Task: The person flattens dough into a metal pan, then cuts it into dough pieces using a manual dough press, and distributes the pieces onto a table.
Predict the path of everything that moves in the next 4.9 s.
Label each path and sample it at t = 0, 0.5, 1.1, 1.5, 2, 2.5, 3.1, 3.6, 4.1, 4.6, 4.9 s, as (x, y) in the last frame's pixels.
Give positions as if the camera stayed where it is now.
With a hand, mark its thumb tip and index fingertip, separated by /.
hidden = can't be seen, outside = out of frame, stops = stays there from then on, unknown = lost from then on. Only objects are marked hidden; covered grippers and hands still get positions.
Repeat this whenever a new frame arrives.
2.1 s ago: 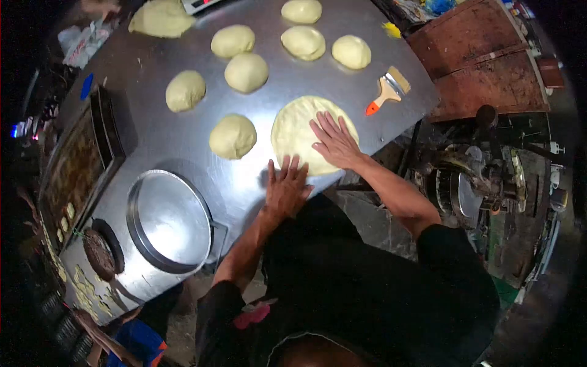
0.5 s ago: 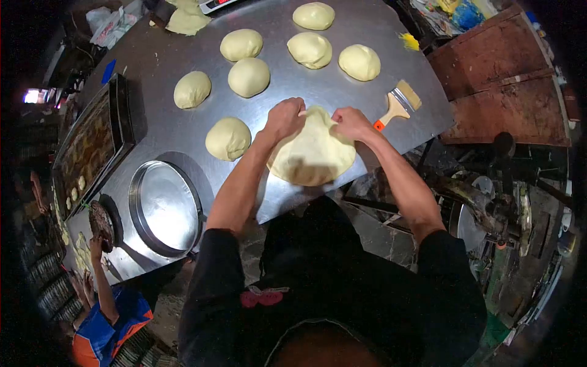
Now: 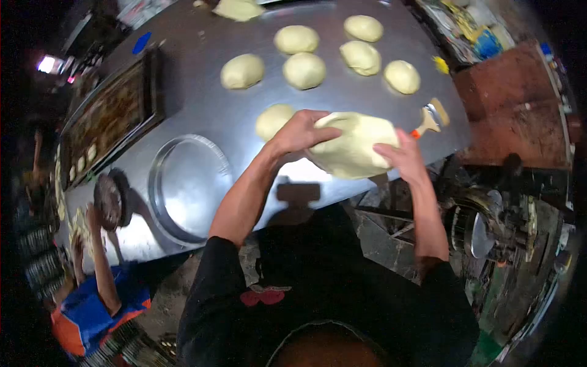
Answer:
flattened round sheet of dough: (353, 144) (163, 208) (192, 209) (207, 212) (212, 211) (219, 209) (219, 210) (228, 210) (225, 215) (232, 219) (231, 216)
round metal pan with handle: (191, 190) (191, 190) (191, 190) (221, 207) (222, 208) (228, 206) (231, 207) (240, 211) (236, 213) (241, 216) (241, 212)
left hand: (342, 136)/(337, 131) (142, 202)/(147, 190) (205, 230)/(194, 216) (208, 217)/(193, 196) (212, 212)/(204, 191) (213, 211)/(200, 190) (212, 200)/(202, 180) (221, 197)/(213, 175) (217, 210)/(204, 190) (233, 204)/(230, 180) (221, 209)/(208, 186)
right hand: (376, 146)/(378, 131) (176, 192)/(179, 176) (178, 192)/(183, 179) (198, 189)/(204, 173) (197, 195)/(207, 176) (219, 199)/(223, 175) (207, 180)/(215, 162) (225, 188)/(232, 168) (227, 193)/(229, 172) (225, 201)/(234, 180) (226, 185)/(234, 171)

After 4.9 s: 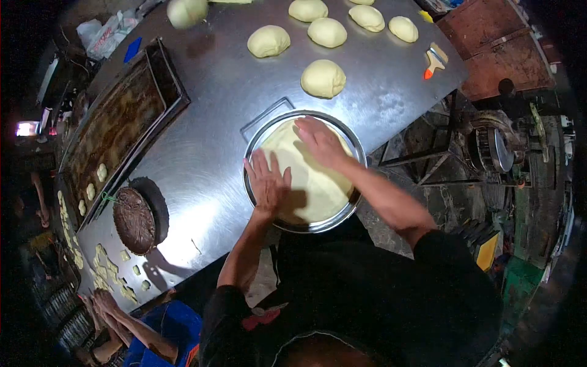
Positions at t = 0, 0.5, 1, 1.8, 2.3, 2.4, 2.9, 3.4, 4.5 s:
flattened round sheet of dough: (305, 172) (292, 174) (289, 174) (287, 175) (293, 183) (292, 183) (298, 185) (302, 182) (306, 176)
round metal pan with handle: (305, 172) (293, 173) (290, 173) (287, 176) (294, 183) (294, 184) (299, 185) (303, 181) (305, 175)
left hand: (287, 170)/(269, 150) (283, 160)/(270, 139) (278, 151)/(266, 129) (275, 160)/(261, 138) (279, 164)/(264, 144) (276, 170)/(258, 152) (283, 164)/(271, 144) (296, 161)/(285, 137) (253, 166)/(250, 153)
right hand: (299, 136)/(298, 125) (281, 154)/(280, 129) (294, 153)/(293, 127) (283, 152)/(283, 126) (294, 159)/(295, 134) (291, 156)/(289, 134) (298, 156)/(302, 131) (305, 154)/(302, 130) (266, 195)/(255, 171)

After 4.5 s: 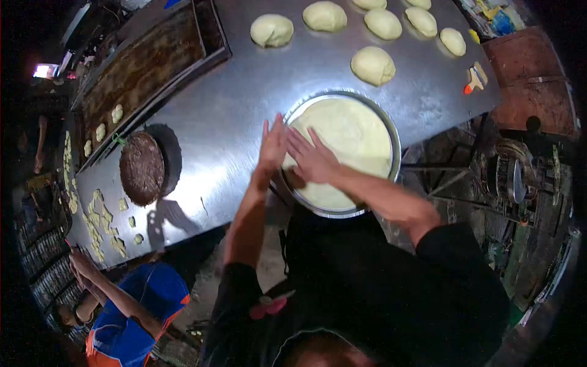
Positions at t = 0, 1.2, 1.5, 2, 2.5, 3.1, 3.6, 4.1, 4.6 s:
flattened round sheet of dough: (338, 154) (331, 146) (328, 145) (340, 149) (412, 200) (477, 202) hidden hidden hidden
round metal pan with handle: (338, 153) (330, 146) (326, 144) (333, 148) (405, 195) (470, 198) (508, 187) stops
long metal lever of the dough press: hidden hidden hidden hidden hidden (553, 131) (553, 131) hidden (495, 194)
left hand: (287, 132)/(285, 119) (333, 118)/(327, 94) (337, 134)/(335, 110) (309, 217)/(306, 212) (368, 222)/(378, 209) (461, 216)/(463, 206) (513, 185)/(510, 183) unknown
right hand: (294, 165)/(288, 138) (347, 120)/(354, 98) (356, 125)/(357, 108) (390, 146)/(395, 135) (425, 228)/(420, 227) (482, 221)/(481, 218) unknown

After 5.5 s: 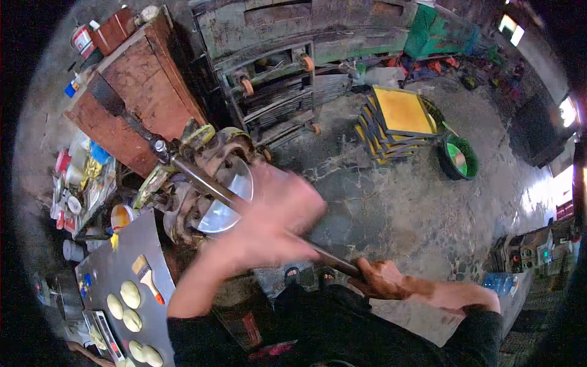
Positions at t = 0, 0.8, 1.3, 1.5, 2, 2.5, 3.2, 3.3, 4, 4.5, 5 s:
flattened round sheet of dough: hidden hidden hidden hidden hidden (300, 258) (318, 283) (315, 283) (242, 294) (108, 289) hidden
round metal pan with handle: (236, 222) (236, 222) (236, 222) (236, 222) (243, 219) (296, 257) (320, 280) (317, 278) (228, 293) (45, 186) hidden
long metal lever of the dough press: (252, 213) (248, 206) (262, 113) (111, 110) (102, 98) (102, 98) hidden hidden hidden hidden hidden
left hand: (292, 231)/(288, 205) (325, 257)/(321, 255) (274, 163)/(271, 138) (86, 17)/(84, 13) (132, 200)/(133, 171) (243, 243)/(259, 242) (298, 220)/(310, 228) (291, 216)/(303, 223) (280, 229)/(294, 243) (98, 213)/(95, 225) unknown
right hand: (354, 282)/(355, 266) (338, 271)/(344, 258) (466, 115)/(358, 225) (255, 108)/(248, 150) (267, 216)/(258, 225) (356, 257)/(345, 265) (351, 333)/(338, 324) (348, 332)/(336, 323) (209, 346)/(210, 338) (63, 169)/(61, 181) unknown

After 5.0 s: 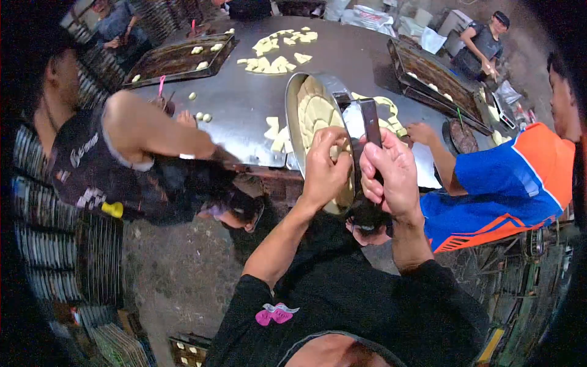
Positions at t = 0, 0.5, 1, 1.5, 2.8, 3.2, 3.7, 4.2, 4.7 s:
flattened round sheet of dough: (318, 124) hidden hidden hidden hidden (267, 56) stops
round metal pan with handle: (321, 138) (277, 34) (278, 45) (275, 42) (274, 42) (273, 40) (269, 44) (271, 48) (284, 46)
left hand: (341, 152)/(344, 132) (290, 40)/(289, 38) (275, 74)/(281, 72) (284, 85)/(287, 79) (290, 75)/(293, 70) (292, 51)/(299, 52) (290, 71)/(297, 73) (303, 82)/(303, 83) (311, 60)/(314, 61)
right hand: (368, 145)/(362, 142) (287, 43)/(289, 44) (277, 74)/(279, 74) (272, 72)/(274, 71) (271, 57)/(274, 56) (278, 40)/(282, 42) (271, 70)/(276, 70) (275, 60)/(279, 57) (284, 45)/(288, 45)

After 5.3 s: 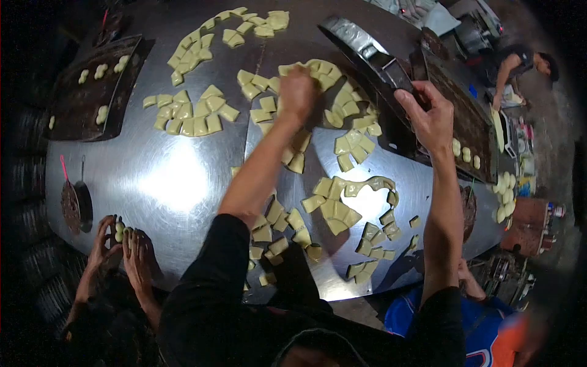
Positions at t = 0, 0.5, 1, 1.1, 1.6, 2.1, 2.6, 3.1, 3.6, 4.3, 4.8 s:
flattened round sheet of dough: (312, 106) (317, 107) (324, 110) (321, 113) (317, 107) (317, 107) hidden hidden hidden hidden hidden
round metal pan with handle: (371, 69) (413, 79) (454, 157) (457, 200) outside outside (450, 341) (491, 289) (504, 239) (491, 224) (506, 221)
wooden brush with orange handle tip: hidden hidden hidden hidden hidden hidden hidden (526, 226) (526, 226) (538, 215) (520, 217)
left hand: (314, 85)/(311, 75) (292, 54)/(285, 53) (331, 123)/(324, 122) (326, 132)/(316, 128) (295, 270)/(294, 261) (370, 339)/(367, 339) (455, 326)/(453, 326) (495, 284)/(498, 275) (505, 247)/(503, 238) (494, 231)/(492, 231) (503, 222)/(501, 218)
right hand: (397, 94)/(405, 90) (440, 106)/(438, 104) (488, 223)/(483, 212) (474, 266)/(478, 257) outside outside (443, 362)/(439, 362) (484, 303)/(481, 306) (513, 245)/(510, 246) (540, 217)/(540, 215) (515, 223)/(514, 222)

